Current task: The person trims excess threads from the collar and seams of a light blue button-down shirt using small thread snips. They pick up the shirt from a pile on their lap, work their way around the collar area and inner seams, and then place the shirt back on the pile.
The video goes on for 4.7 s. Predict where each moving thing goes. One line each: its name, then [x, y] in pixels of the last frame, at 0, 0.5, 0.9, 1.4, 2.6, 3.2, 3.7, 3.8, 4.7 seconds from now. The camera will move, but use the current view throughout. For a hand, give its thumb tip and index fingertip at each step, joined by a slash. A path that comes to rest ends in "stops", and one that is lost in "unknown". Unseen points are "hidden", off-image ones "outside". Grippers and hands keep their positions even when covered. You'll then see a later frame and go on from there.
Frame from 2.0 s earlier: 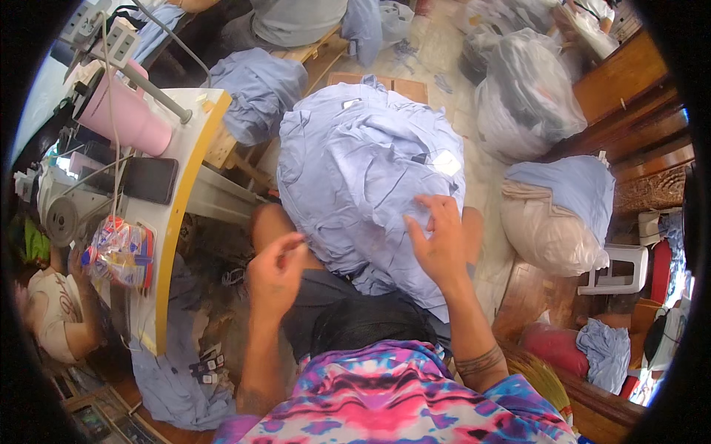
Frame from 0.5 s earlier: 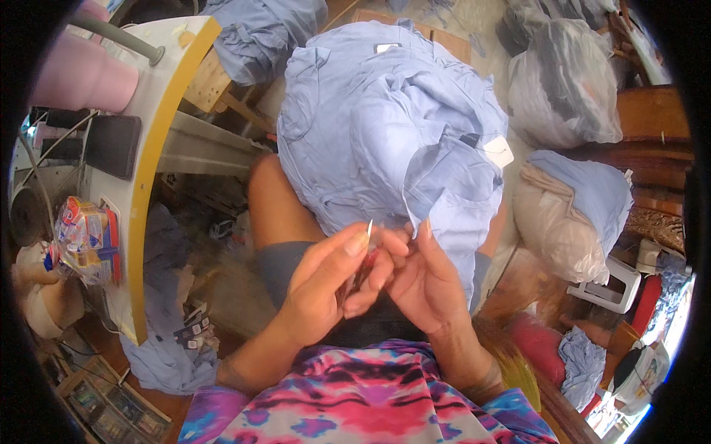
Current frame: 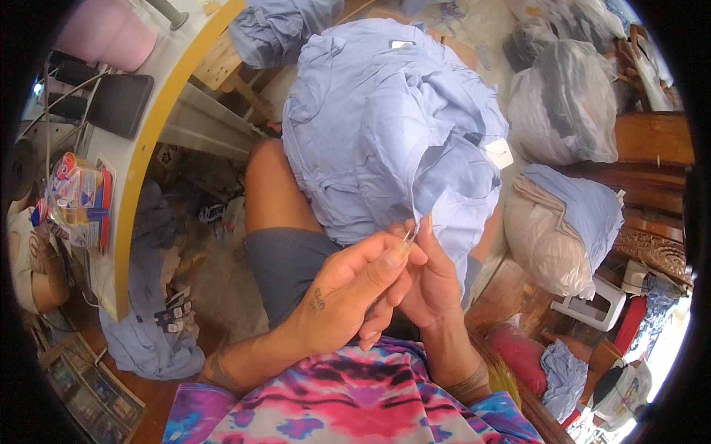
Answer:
small red-handled thread snips: [405, 240] [399, 236] [396, 236] [394, 235] [387, 232] [354, 275] [345, 280] [342, 280] [358, 217]
left hand: [391, 246]/[421, 263] [386, 243]/[415, 259] [385, 244]/[412, 256] [382, 244]/[410, 257] [376, 237]/[403, 252] [364, 232]/[391, 248] [359, 238]/[383, 252] [358, 238]/[380, 254] [395, 222]/[392, 226]
right hand: [434, 215]/[396, 228] [426, 214]/[392, 229] [423, 215]/[393, 227] [422, 216]/[394, 227] [417, 220]/[391, 221] [404, 220]/[387, 225] [391, 225]/[383, 224] [388, 226]/[382, 225] [414, 244]/[414, 238]

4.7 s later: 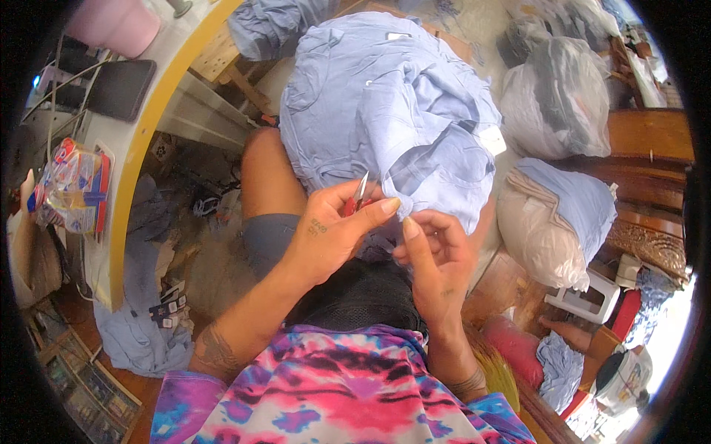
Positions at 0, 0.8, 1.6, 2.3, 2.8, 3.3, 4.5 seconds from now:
small red-handled thread snips: [355, 199] [352, 209] [339, 231] [380, 224] [380, 221] [373, 219] [370, 226]
left hand: [393, 203]/[390, 208] [386, 212]/[380, 223] [362, 217]/[358, 206] [371, 243]/[372, 210] [358, 238]/[370, 215] [350, 231]/[363, 215] [352, 233]/[365, 217]
right hand: [411, 225]/[411, 220] [406, 221]/[403, 208] [388, 214]/[372, 217] [414, 203]/[391, 194] [412, 212]/[385, 206] [409, 212]/[384, 208] [400, 211]/[378, 217]

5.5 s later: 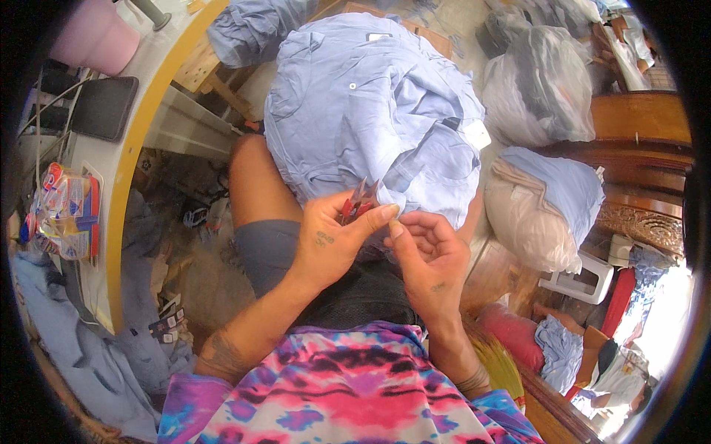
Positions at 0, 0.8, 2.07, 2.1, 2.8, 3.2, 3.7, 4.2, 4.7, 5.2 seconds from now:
light blue button-down shirt: [402, 135] [404, 136] [406, 137] [404, 137] [396, 137] [390, 138] stops
small red-handled thread snips: [357, 203] [351, 198] [348, 193] [347, 193] [331, 209] [322, 218] [357, 202] [337, 206] [346, 210] [349, 212]
left hand: [393, 209]/[388, 213] [384, 206]/[378, 216] [383, 201]/[384, 210] [381, 201]/[382, 210] [348, 213]/[360, 212] [333, 226]/[330, 193] [349, 216]/[357, 188] [346, 223]/[353, 202] [349, 223]/[354, 205] [353, 225]/[358, 205]
right hand: [396, 228]/[401, 218] [403, 224]/[404, 211] [398, 219]/[396, 209] [398, 219]/[395, 209] [396, 197]/[377, 205] [374, 188]/[360, 199] [393, 184]/[369, 193] [388, 189]/[378, 206] [394, 191]/[383, 210] [400, 193]/[380, 202]

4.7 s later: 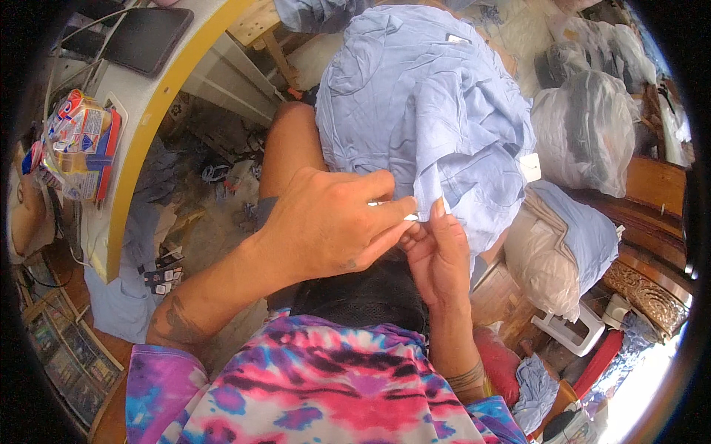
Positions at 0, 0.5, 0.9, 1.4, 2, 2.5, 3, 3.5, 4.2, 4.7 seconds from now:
light blue button-down shirt: [453, 147] [452, 147] [448, 148] [450, 150] [466, 149] [469, 155] [472, 159] stops
small red-handled thread snips: [394, 211] [398, 214] [390, 212] [395, 199] [400, 204] [403, 206] [399, 203] [401, 196] [426, 241] [423, 237]
left hand: [394, 225]/[404, 208] [398, 229]/[410, 210] [392, 232]/[407, 213] [425, 214]/[417, 218] [426, 215]/[421, 227] [430, 219]/[428, 229] [426, 215]/[419, 224] [426, 208]/[426, 213] [432, 251]/[427, 254] [431, 246]/[423, 251]
right hand: [443, 202]/[426, 218] [450, 207]/[428, 210] [447, 208]/[427, 215] [443, 210]/[417, 214] [443, 230]/[446, 221] [466, 227]/[450, 222] [453, 224]/[435, 221] [457, 228]/[440, 221] [448, 231]/[436, 225] [442, 233]/[432, 227]

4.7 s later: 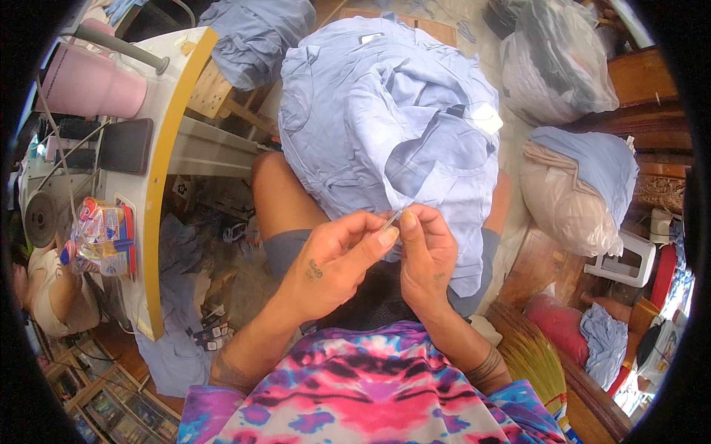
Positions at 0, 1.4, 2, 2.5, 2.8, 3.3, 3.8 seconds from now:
light blue button-down shirt: [413, 142] [414, 147] [413, 143] [427, 140] [432, 147] [423, 145] [415, 143]
small red-handled thread snips: [386, 225] [339, 188] [369, 185] [395, 220] [397, 252] [402, 259] [396, 260]
left hand: [390, 230]/[395, 238] [364, 192]/[362, 206] [389, 182]/[385, 169] [411, 215]/[419, 204] [408, 242]/[418, 227] [416, 271]/[412, 236] [410, 270]/[408, 235]
right hand: [409, 216]/[400, 214] [392, 208]/[377, 213] [441, 188]/[453, 175] [468, 215]/[448, 222] [452, 226]/[440, 231] [448, 230]/[432, 234] [440, 228]/[427, 234]

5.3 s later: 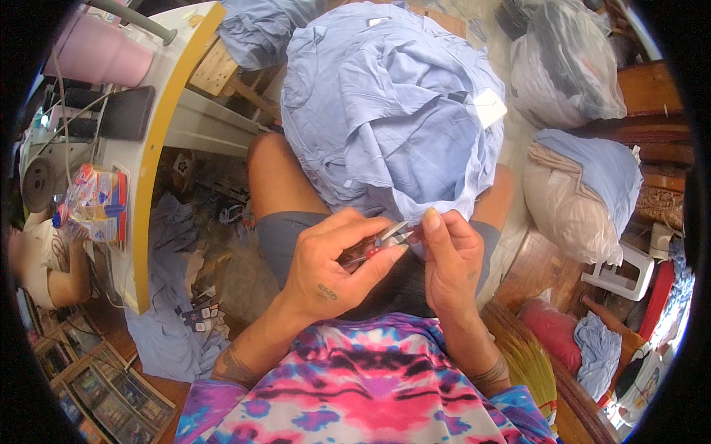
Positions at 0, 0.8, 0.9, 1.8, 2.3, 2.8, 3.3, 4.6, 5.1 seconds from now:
small red-handled thread snips: [378, 243] [369, 229] [369, 228] [368, 234] [360, 244] [368, 248] [365, 248] [372, 225] [359, 243]
left hand: [391, 252]/[388, 226] [394, 233]/[381, 213] [390, 235]/[384, 212] [394, 232]/[394, 220] [377, 259]/[383, 216] [372, 264]/[382, 219] [362, 263]/[373, 223] [396, 240]/[390, 213] [385, 245]/[384, 230]
right hand: [432, 215]/[416, 223] [424, 211]/[408, 220] [426, 208]/[410, 219] [404, 239]/[405, 201] [403, 230]/[407, 216] [405, 229]/[408, 216] [403, 231]/[403, 219] [423, 230]/[403, 237] [428, 234]/[417, 238]

